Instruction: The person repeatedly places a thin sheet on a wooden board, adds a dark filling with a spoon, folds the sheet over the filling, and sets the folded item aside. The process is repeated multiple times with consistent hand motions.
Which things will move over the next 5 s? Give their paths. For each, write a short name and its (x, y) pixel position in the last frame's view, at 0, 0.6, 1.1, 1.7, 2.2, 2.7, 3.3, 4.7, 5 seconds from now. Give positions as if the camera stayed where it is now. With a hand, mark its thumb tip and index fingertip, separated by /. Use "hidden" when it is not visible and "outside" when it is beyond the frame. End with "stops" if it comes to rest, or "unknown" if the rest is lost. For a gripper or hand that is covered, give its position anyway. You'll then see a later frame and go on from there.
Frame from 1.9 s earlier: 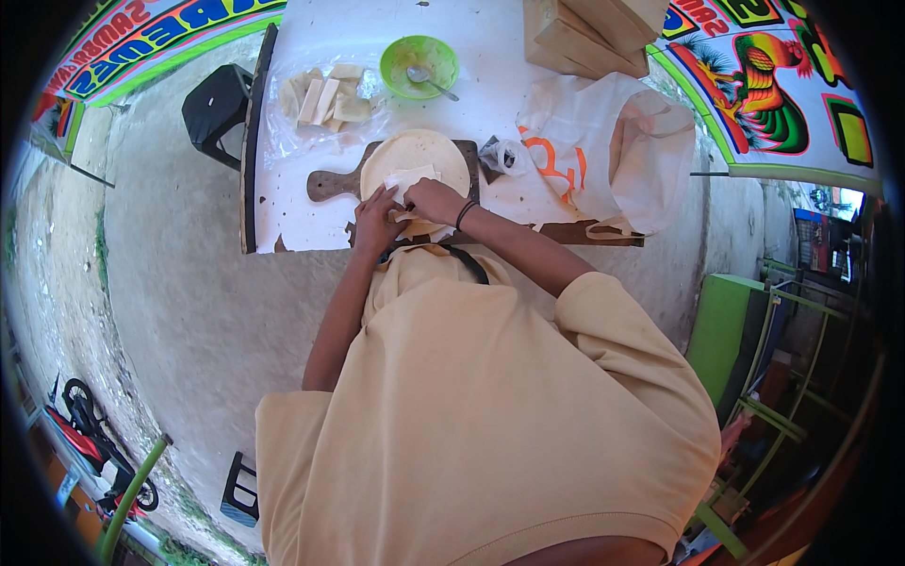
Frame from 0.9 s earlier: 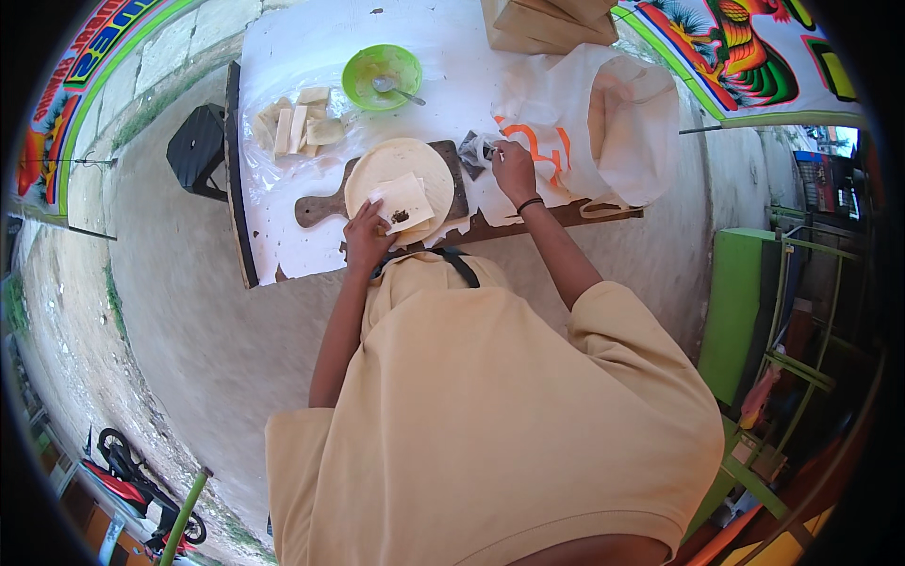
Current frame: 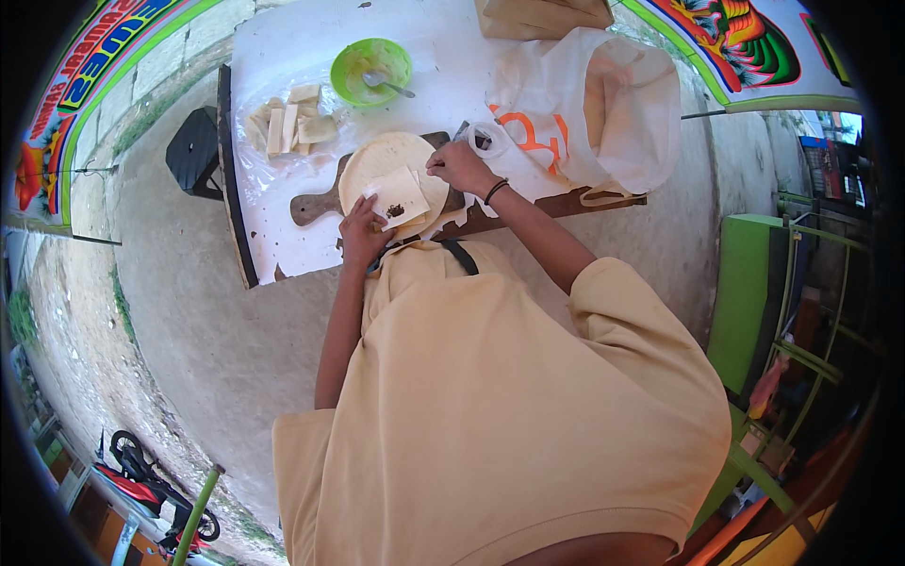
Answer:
metal spoon: (386, 85) (386, 85) (382, 81) (389, 72) (400, 75) (383, 78) (411, 87) (417, 211) (408, 216)
left hand: (390, 233)/(381, 225) (391, 233)/(382, 225) (396, 232)/(383, 224) (396, 230)/(385, 222) (395, 229)/(384, 222) (395, 231)/(384, 220) (394, 238)/(384, 221) (395, 235)/(382, 210) (396, 234)/(375, 196)
right hand: (432, 171)/(432, 169) (405, 208)/(403, 204) (399, 89)/(418, 73) (396, 81)/(398, 82) (411, 75)/(410, 75) (386, 77)/(392, 67) (433, 80)/(438, 85) (441, 208)/(439, 206) (431, 214)/(428, 211)

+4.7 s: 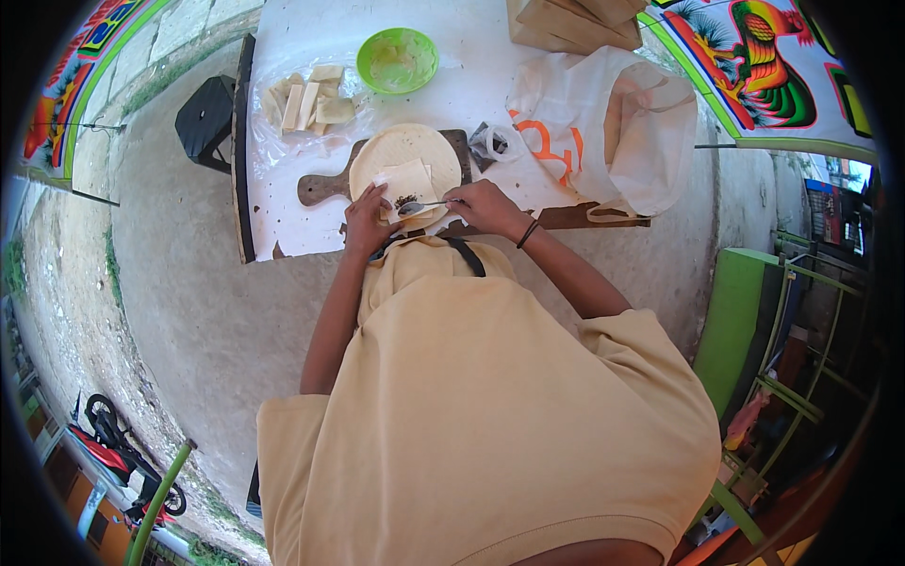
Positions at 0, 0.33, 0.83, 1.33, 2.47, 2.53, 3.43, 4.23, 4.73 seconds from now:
metal spoon: (426, 205) (417, 209) (441, 196) (432, 212) (400, 187) (399, 186) (418, 73) (443, 109) (438, 200)
right hand: (451, 205)/(448, 202) (440, 210)/(436, 207) (465, 203)/(461, 197) (461, 219)/(450, 210) (422, 199)/(414, 188) (426, 199)/(418, 189) (424, 72)/(429, 77) (477, 116)/(470, 118) (466, 209)/(462, 203)

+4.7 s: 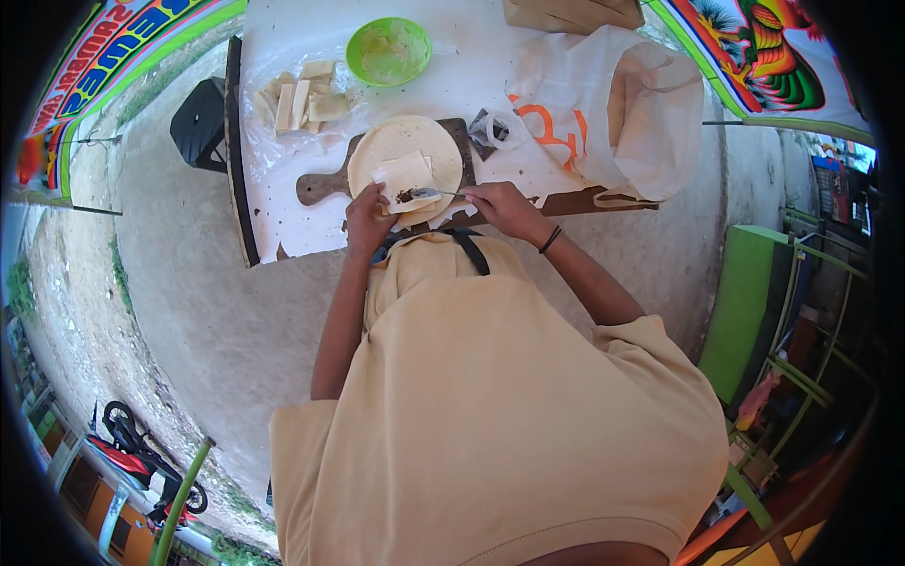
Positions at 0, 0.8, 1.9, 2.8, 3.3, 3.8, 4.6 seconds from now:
metal spoon: (440, 192) (438, 211) (402, 69) stops
right hand: (469, 200)/(464, 194) (465, 223)/(456, 211) (446, 209)/(439, 190) (424, 178)/(428, 177) (422, 183)/(422, 174) (418, 213)/(408, 190) (428, 211)/(425, 179)

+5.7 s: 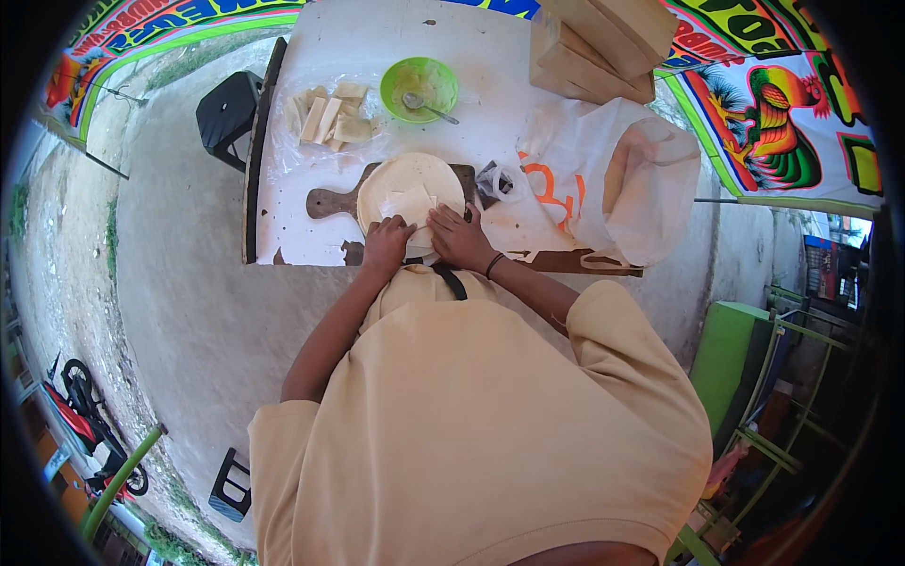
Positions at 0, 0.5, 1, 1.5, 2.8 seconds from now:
thin pale pastry sheet: (412, 215) (407, 214) (408, 216) (409, 217) (411, 196)
left hand: (404, 236)/(412, 231) (396, 229)/(396, 218) (386, 228)/(399, 214) (385, 228)/(394, 212) (390, 204)/(395, 186)
right hand: (437, 239)/(430, 217) (416, 229)/(415, 209) (425, 236)/(423, 225) (425, 230)/(425, 226) (431, 203)/(436, 190)

